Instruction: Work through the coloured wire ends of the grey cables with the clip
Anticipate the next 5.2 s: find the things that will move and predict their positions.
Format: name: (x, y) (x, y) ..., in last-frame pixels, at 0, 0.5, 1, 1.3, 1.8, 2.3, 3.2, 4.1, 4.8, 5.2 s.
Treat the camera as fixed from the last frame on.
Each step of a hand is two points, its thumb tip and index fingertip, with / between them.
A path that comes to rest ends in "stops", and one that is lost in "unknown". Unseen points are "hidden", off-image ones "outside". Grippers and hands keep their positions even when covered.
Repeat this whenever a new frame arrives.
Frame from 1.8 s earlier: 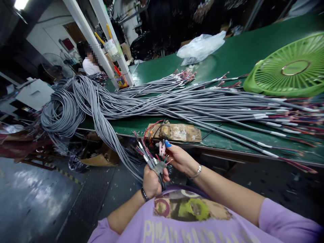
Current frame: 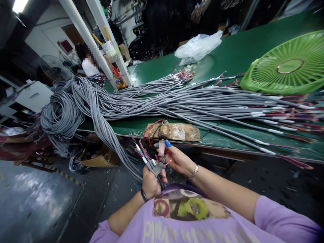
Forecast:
right hand: (164, 141)/(160, 147) (164, 144)/(161, 148) (165, 141)/(160, 147) (163, 140)/(161, 145) (165, 140)/(158, 145) (164, 142)/(160, 147) (167, 143)/(162, 152) (163, 165)/(166, 167) (161, 163)/(163, 166) (161, 162)/(164, 165)

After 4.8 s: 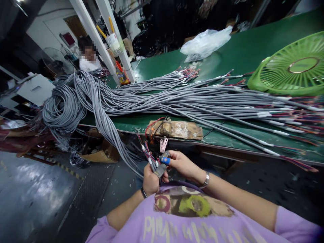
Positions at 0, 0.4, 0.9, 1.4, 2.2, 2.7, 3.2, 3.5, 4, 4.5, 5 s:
left hand: (164, 163)/(163, 168) (160, 161)/(160, 167) (160, 161)/(160, 167) (159, 158)/(162, 163) (159, 159)/(161, 166) (160, 156)/(160, 161) (162, 156)/(160, 161) (159, 160)/(159, 166) (166, 163)/(166, 171) stops
right hand: (163, 160)/(164, 163) (162, 159)/(166, 162) (162, 160)/(165, 162) (167, 140)/(163, 146) (169, 138)/(163, 149) (165, 140)/(161, 146) (165, 138)/(161, 144) (166, 147)/(163, 153) (166, 157)/(167, 160) (163, 160)/(166, 163) (161, 158)/(164, 162)

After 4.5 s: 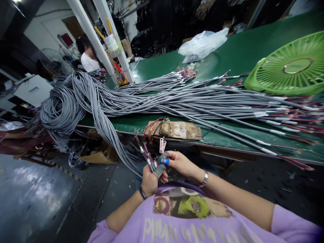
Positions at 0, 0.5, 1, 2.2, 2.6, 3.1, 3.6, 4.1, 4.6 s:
left hand: (163, 164)/(166, 172) (162, 163)/(165, 171) (156, 161)/(159, 166) (158, 163)/(159, 167) (155, 161)/(157, 166) (161, 157)/(163, 163) (161, 157)/(164, 163) (159, 159)/(162, 166) (159, 157)/(162, 164)
right hand: (162, 160)/(164, 163) (160, 159)/(163, 162) (163, 159)/(165, 162) (160, 160)/(165, 163) (160, 161)/(165, 163) (164, 143)/(163, 151) unknown

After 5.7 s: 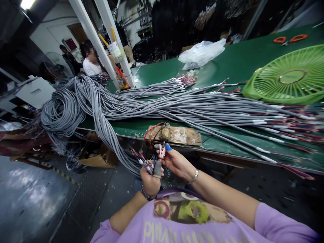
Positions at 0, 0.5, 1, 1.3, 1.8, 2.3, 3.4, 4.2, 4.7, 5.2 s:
left hand: (159, 162)/(162, 169) (158, 163)/(160, 169) (162, 170)/(163, 176) (163, 170)/(164, 179) (158, 167)/(156, 170) (159, 163)/(159, 167) (160, 164)/(162, 166) (164, 172)/(169, 176) (163, 170)/(165, 176) (165, 172)/(161, 175)
right hand: (164, 145)/(160, 148) (167, 144)/(160, 150) (159, 167)/(155, 169) (159, 167)/(159, 170) (163, 167)/(163, 170) (165, 147)/(163, 154) (171, 151)/(170, 155) (164, 172)/(168, 173) (165, 169)/(168, 171) (160, 171)/(165, 170)

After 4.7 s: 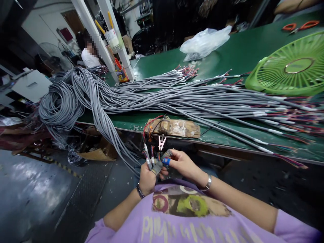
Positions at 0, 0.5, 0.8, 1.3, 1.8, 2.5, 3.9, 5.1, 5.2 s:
bunch of grey cables with coloured wire ends: (150, 163) (152, 162) (152, 162) (148, 163) (150, 162) (151, 162) (149, 162) (151, 152) (152, 152)
left hand: (162, 161)/(163, 168) (163, 163)/(159, 166) (165, 163)/(162, 169) (159, 161)/(159, 166) (162, 162)/(160, 170) (162, 162)/(161, 170) (160, 162)/(158, 168) (162, 155)/(161, 158) (163, 156)/(162, 159)
right hand: (163, 161)/(166, 162) (158, 162)/(164, 162) (162, 161)/(165, 164) (160, 159)/(163, 163) (160, 157)/(163, 161) (158, 159)/(162, 162) (159, 159)/(162, 163) (163, 135)/(159, 142) (163, 135)/(160, 142)

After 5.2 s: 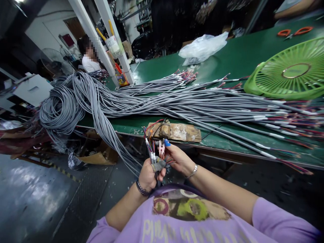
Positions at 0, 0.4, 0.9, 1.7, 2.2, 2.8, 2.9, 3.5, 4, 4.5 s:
bunch of grey cables with coloured wire ends: (153, 157) (152, 159) (150, 158) (151, 164) (149, 161) stops

